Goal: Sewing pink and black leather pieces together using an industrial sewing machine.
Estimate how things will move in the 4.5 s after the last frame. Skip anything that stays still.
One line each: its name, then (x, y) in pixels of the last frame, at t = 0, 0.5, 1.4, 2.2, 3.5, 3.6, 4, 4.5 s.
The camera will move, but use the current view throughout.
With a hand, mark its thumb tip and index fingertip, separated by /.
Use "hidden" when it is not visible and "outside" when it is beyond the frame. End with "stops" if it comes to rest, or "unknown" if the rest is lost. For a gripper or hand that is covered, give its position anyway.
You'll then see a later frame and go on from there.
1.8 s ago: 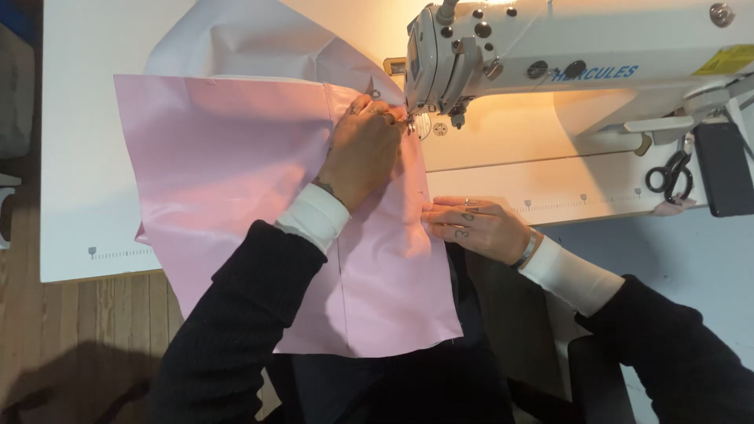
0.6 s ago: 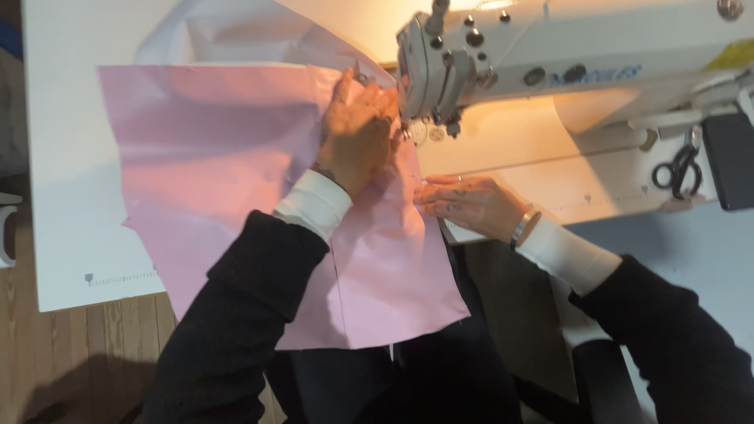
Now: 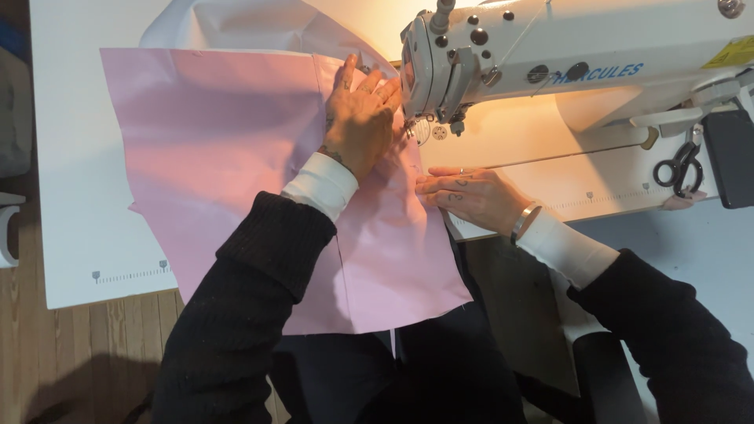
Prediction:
pink leather panel with layered backing: (277, 174) (277, 172) (285, 179) (286, 165) (311, 145) (310, 146) (305, 138) (309, 138)
left hand: (400, 125)/(399, 85) (390, 71)/(394, 74) (398, 89)/(401, 75) (399, 83)/(396, 59) (437, 262)/(440, 232) (424, 267)/(430, 244) (400, 273)/(424, 249) (446, 258)/(426, 262)
right hand: (439, 203)/(429, 199) (438, 200)/(426, 195) (446, 203)/(434, 196) (437, 194)/(427, 189) (473, 214)/(456, 203) (468, 225)/(451, 217) (451, 240)/(442, 233) (458, 249)/(447, 239)

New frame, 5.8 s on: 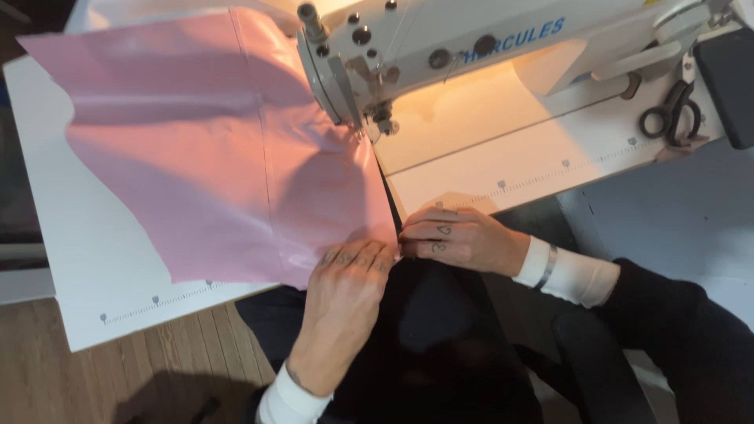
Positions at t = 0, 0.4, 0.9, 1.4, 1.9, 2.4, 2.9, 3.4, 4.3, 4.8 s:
pink leather panel with layered backing: (233, 147) (226, 154) (228, 151) (226, 159) (229, 156) (230, 158) (223, 159) (223, 161) stops
left hand: (381, 270)/(388, 247) (396, 269)/(394, 260) (389, 273)/(394, 251) (392, 269)/(395, 253) (390, 268)/(398, 245) (397, 269)/(397, 254) (392, 275)/(389, 258) (403, 267)/(388, 252) (395, 269)/(398, 256) (393, 266)/(388, 262)
right hand: (416, 252)/(406, 248) (423, 251)/(419, 248) (422, 255)/(416, 260) (417, 245)/(412, 253) (418, 250)/(411, 251) (414, 243)/(396, 239) (410, 236)/(393, 230) (412, 245)/(397, 234) (419, 245)/(395, 231) (410, 246)/(397, 239)

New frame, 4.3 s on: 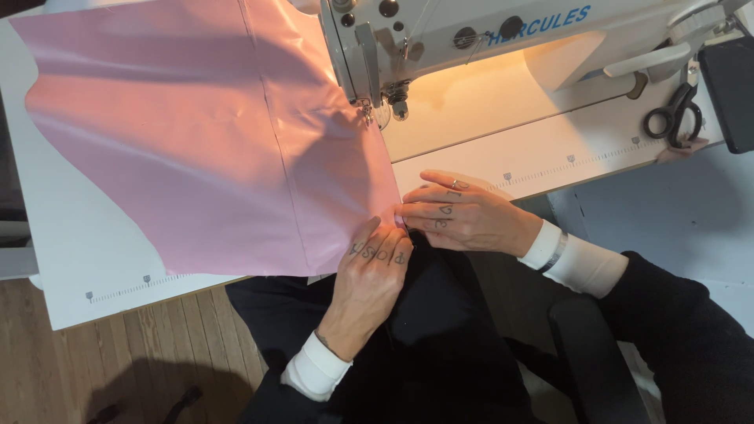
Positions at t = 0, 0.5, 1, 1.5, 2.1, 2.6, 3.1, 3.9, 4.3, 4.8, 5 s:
left hand: (400, 255)/(404, 241) (399, 251)/(394, 247) (392, 246)/(392, 236) (397, 255)/(394, 243) (394, 269)/(396, 261) (400, 263)/(399, 262) (401, 261)/(398, 259) (398, 268)/(392, 258) (389, 267)/(385, 259) (355, 179)/(364, 162) (357, 168)/(361, 151)
right hand: (425, 231)/(402, 216) (415, 232)/(403, 224) (413, 238)/(404, 227) (414, 234)/(407, 232) (414, 252)/(402, 240) (411, 244)/(405, 241) (414, 254)/(404, 249) (411, 251)/(412, 252) (406, 246)/(404, 248) (398, 246)/(388, 247) (395, 246)/(387, 246)

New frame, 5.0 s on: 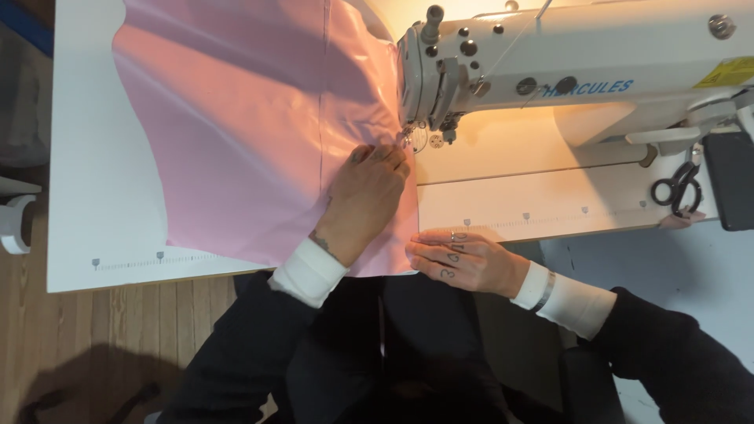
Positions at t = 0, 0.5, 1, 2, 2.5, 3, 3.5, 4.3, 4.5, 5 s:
pink leather panel with layered backing: (275, 130) (275, 139) (274, 140) (271, 113) (273, 129) (272, 133) (268, 138) (272, 140) (271, 139) (267, 129)
left hand: (392, 183)/(398, 169) (397, 187)/(397, 146) (395, 184)/(396, 141) (403, 156)/(404, 134) (391, 162)/(395, 152) (394, 158)/(397, 159) (391, 156)/(393, 153) (389, 160)/(393, 156) (391, 157)/(394, 152) (431, 144)/(393, 132)
right hand: (420, 261)/(415, 260) (424, 265)/(414, 261) (427, 261)/(418, 256) (428, 225)/(415, 218) stops

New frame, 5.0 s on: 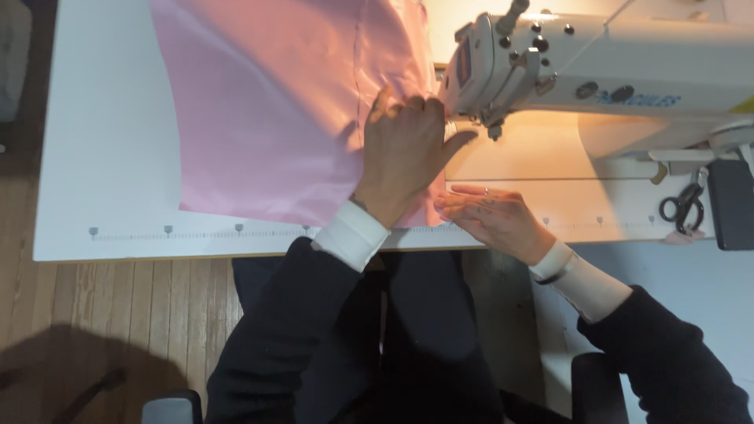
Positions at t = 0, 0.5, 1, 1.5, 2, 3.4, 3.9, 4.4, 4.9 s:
pink leather panel with layered backing: (300, 97) (298, 88) (297, 87) (294, 76) (294, 75) (294, 98) (294, 77) (294, 72) (316, 71)
left hand: (472, 138)/(433, 120) (423, 108)/(427, 101) (427, 134)/(451, 104) (424, 98)/(441, 88) (417, 97)/(437, 86) (413, 123)/(428, 113) (411, 113)/(431, 105) (410, 96)/(425, 92) (441, 205)/(443, 176)
right hand: (451, 217)/(445, 212) (452, 217)/(447, 211) (453, 219)/(445, 211) (457, 208)/(448, 202) (459, 199)/(451, 193) (454, 189)/(452, 187) (454, 182)/(451, 180) (452, 173)/(452, 173) (449, 185)/(442, 175)

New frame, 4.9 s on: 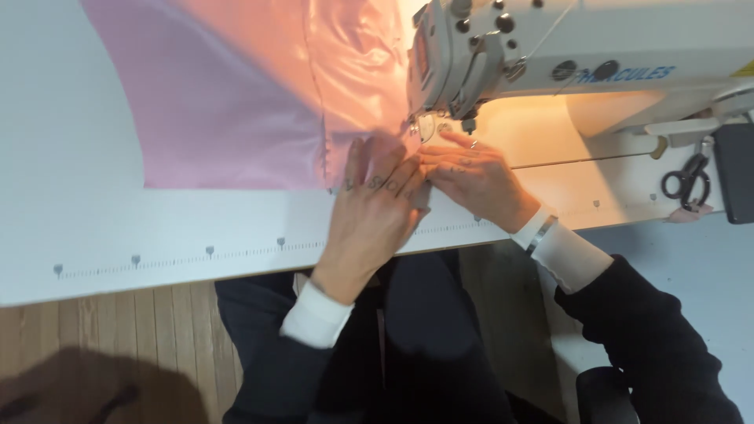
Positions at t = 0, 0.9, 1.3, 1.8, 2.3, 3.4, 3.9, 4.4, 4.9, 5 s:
pink leather panel with layered backing: (265, 71) (268, 62) (263, 75) (262, 81) (261, 72) (261, 45) (255, 28) (228, 19) (227, 39) (227, 41)
left hand: (417, 203)/(417, 171) (406, 187)/(408, 174) (411, 189)/(404, 162) (409, 188)/(403, 156) (404, 167)/(403, 144) (396, 149)/(402, 131) (397, 138)/(404, 116) (388, 138)/(397, 110) (393, 129)/(397, 105) (395, 128)/(398, 103)
right hand: (427, 178)/(418, 169) (421, 187)/(418, 173) (422, 186)/(418, 176) (423, 179)/(416, 167) (419, 166)/(414, 154) (552, 167)/(553, 148) (614, 166)/(654, 139) (626, 168)/(655, 141) (620, 174)/(641, 144) (620, 167)/(648, 142)

